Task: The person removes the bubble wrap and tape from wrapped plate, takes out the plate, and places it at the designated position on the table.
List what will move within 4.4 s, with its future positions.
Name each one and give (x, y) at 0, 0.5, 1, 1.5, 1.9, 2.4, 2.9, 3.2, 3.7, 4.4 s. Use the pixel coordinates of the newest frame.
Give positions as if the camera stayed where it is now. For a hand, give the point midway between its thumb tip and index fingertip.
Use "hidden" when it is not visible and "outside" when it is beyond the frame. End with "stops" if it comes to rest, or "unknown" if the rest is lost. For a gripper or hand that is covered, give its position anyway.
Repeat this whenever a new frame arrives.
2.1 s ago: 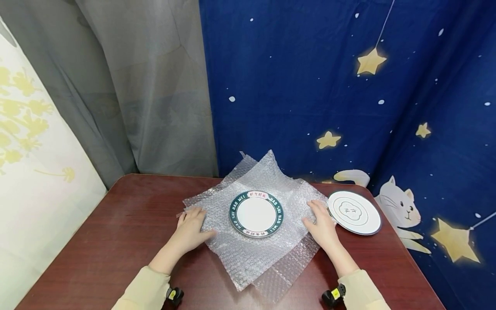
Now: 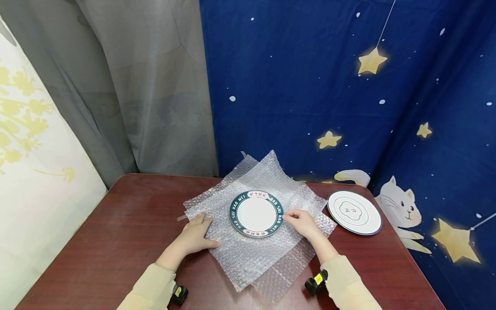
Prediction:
right hand: (280, 217) (279, 219) (278, 221) (277, 221) (276, 221) (275, 221) (275, 223) (275, 225) (277, 227) (282, 224)

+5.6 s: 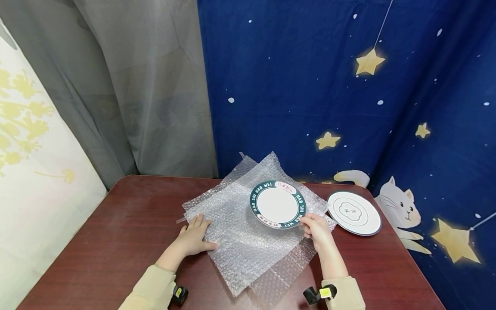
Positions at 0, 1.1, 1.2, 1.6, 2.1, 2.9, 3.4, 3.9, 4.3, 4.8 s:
white plate with green lettered rim: (277, 204) (295, 198) (297, 197) (301, 197) (311, 195) (329, 195) (337, 196) (346, 198) (352, 200) (359, 204)
right hand: (295, 220) (312, 215) (314, 215) (317, 215) (326, 214) (341, 215) (349, 216) (357, 219) (361, 221) (366, 225)

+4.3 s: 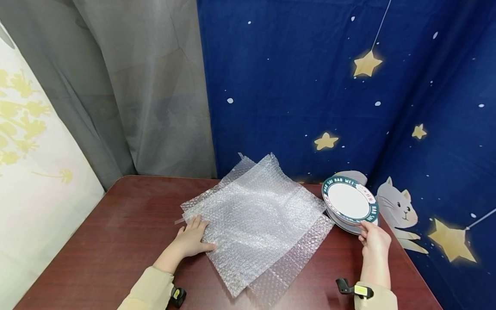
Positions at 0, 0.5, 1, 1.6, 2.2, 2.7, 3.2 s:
white plate with green lettered rim: (350, 201) (357, 204) (357, 208) (355, 211) (353, 212) (353, 212) hidden

